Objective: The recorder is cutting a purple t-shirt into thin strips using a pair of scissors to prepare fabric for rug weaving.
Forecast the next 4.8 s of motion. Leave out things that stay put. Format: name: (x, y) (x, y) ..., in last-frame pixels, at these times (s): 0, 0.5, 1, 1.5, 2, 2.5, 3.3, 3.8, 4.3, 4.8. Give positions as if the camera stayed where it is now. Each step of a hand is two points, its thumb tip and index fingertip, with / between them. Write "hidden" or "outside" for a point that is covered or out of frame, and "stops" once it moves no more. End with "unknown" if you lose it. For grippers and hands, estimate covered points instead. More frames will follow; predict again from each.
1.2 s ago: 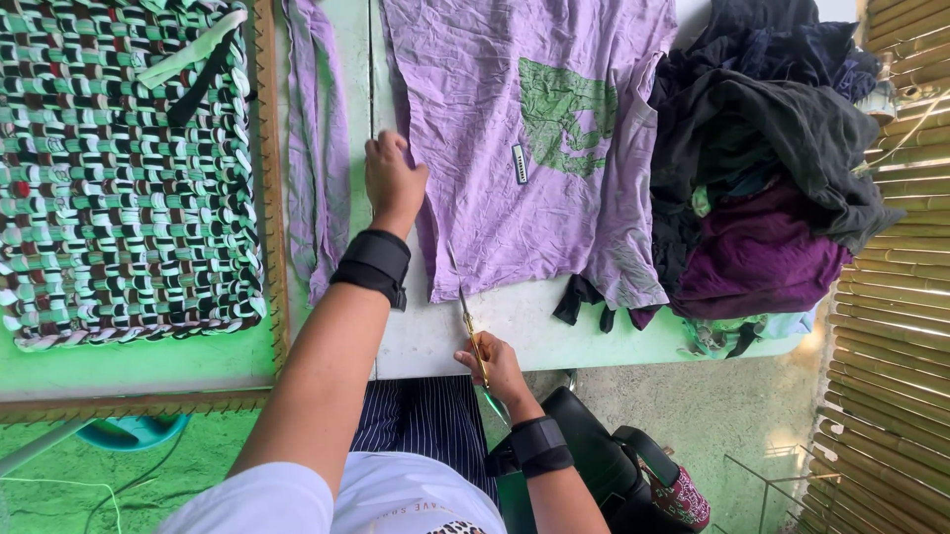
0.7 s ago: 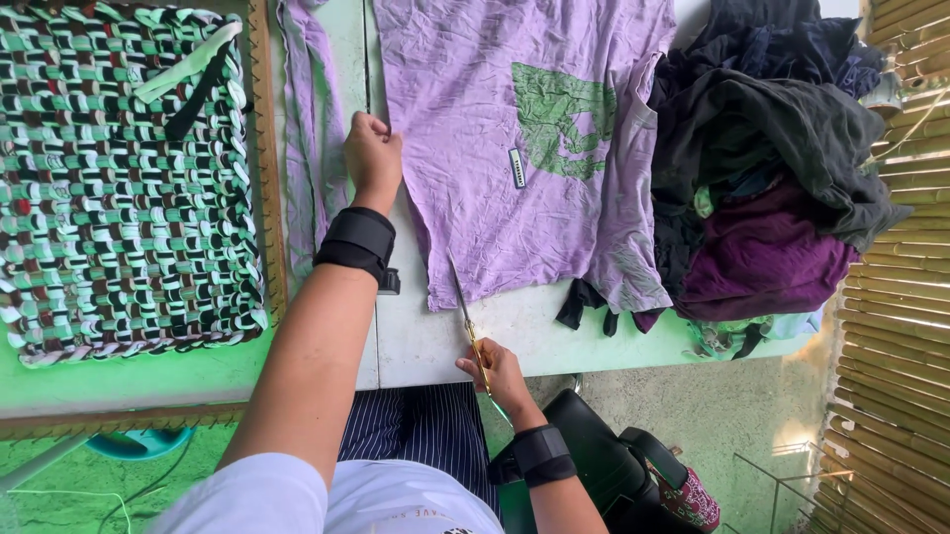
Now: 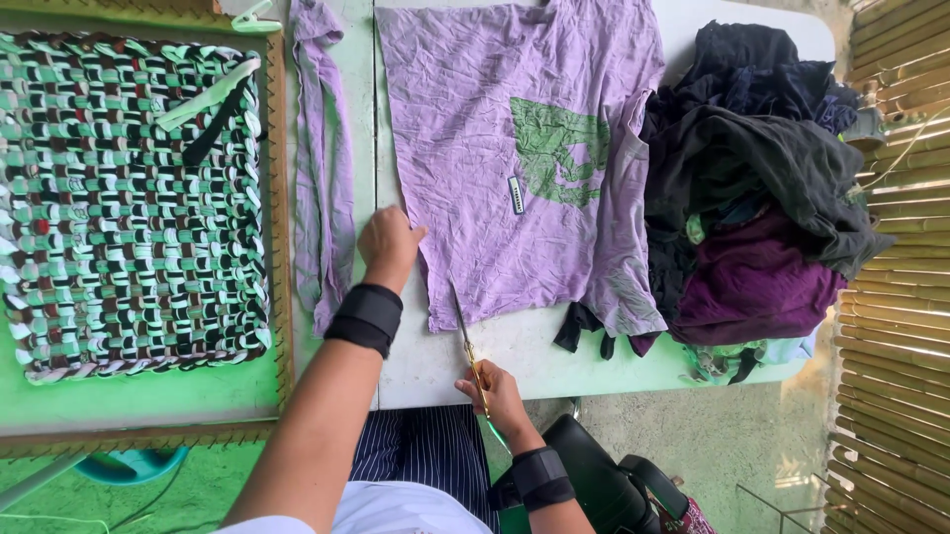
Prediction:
gold-handled scissors: (468, 350) (467, 352) (469, 358) (466, 331) (462, 321) (460, 316) (453, 284) (450, 261) (451, 262) (451, 228)
left hand: (426, 231)/(401, 229) (429, 245)/(410, 245) (439, 279)/(439, 258) (441, 291)/(437, 250) (441, 290)/(435, 247) (439, 290)/(428, 236) (438, 287)/(421, 228) (438, 255)/(418, 218) (427, 192)/(429, 172) (427, 203)/(417, 159)
right hand: (455, 384)/(467, 384) (454, 385)/(467, 387) (456, 391)/(470, 391) (459, 360)/(463, 365) (452, 348)/(461, 355) (452, 345)/(459, 353) (444, 311)/(452, 322) (436, 288)/(448, 298) (440, 288)/(448, 296) (442, 252)/(452, 267)

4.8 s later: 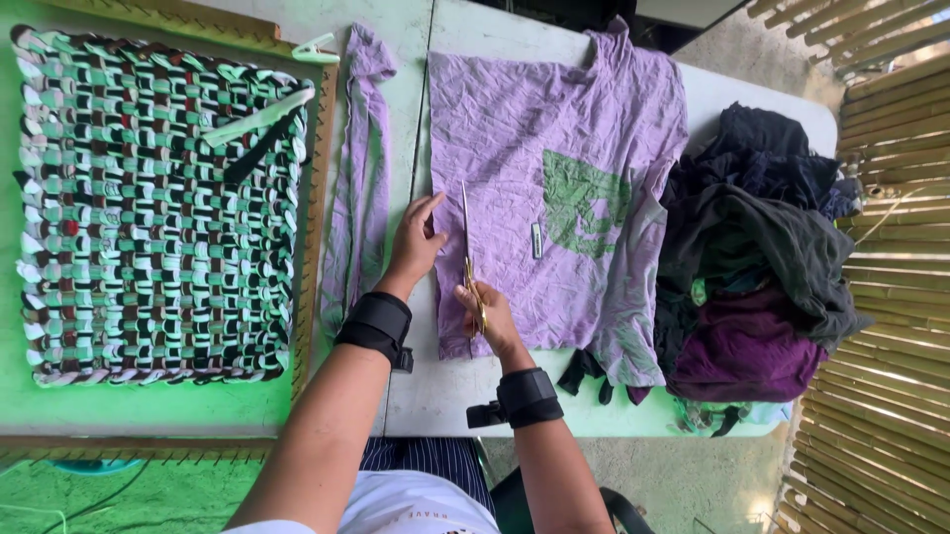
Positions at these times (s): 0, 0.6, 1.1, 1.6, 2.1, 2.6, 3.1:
gold-handled scissors: (468, 264) (467, 245) (464, 233) (463, 208) (463, 187) (465, 157) (463, 123)
right hand: (458, 288)/(464, 302) (456, 265)/(463, 282) (452, 257)/(458, 270) (447, 233)/(454, 245) (449, 211)/(455, 226) (452, 178)/(458, 199) (454, 142)/(457, 169)

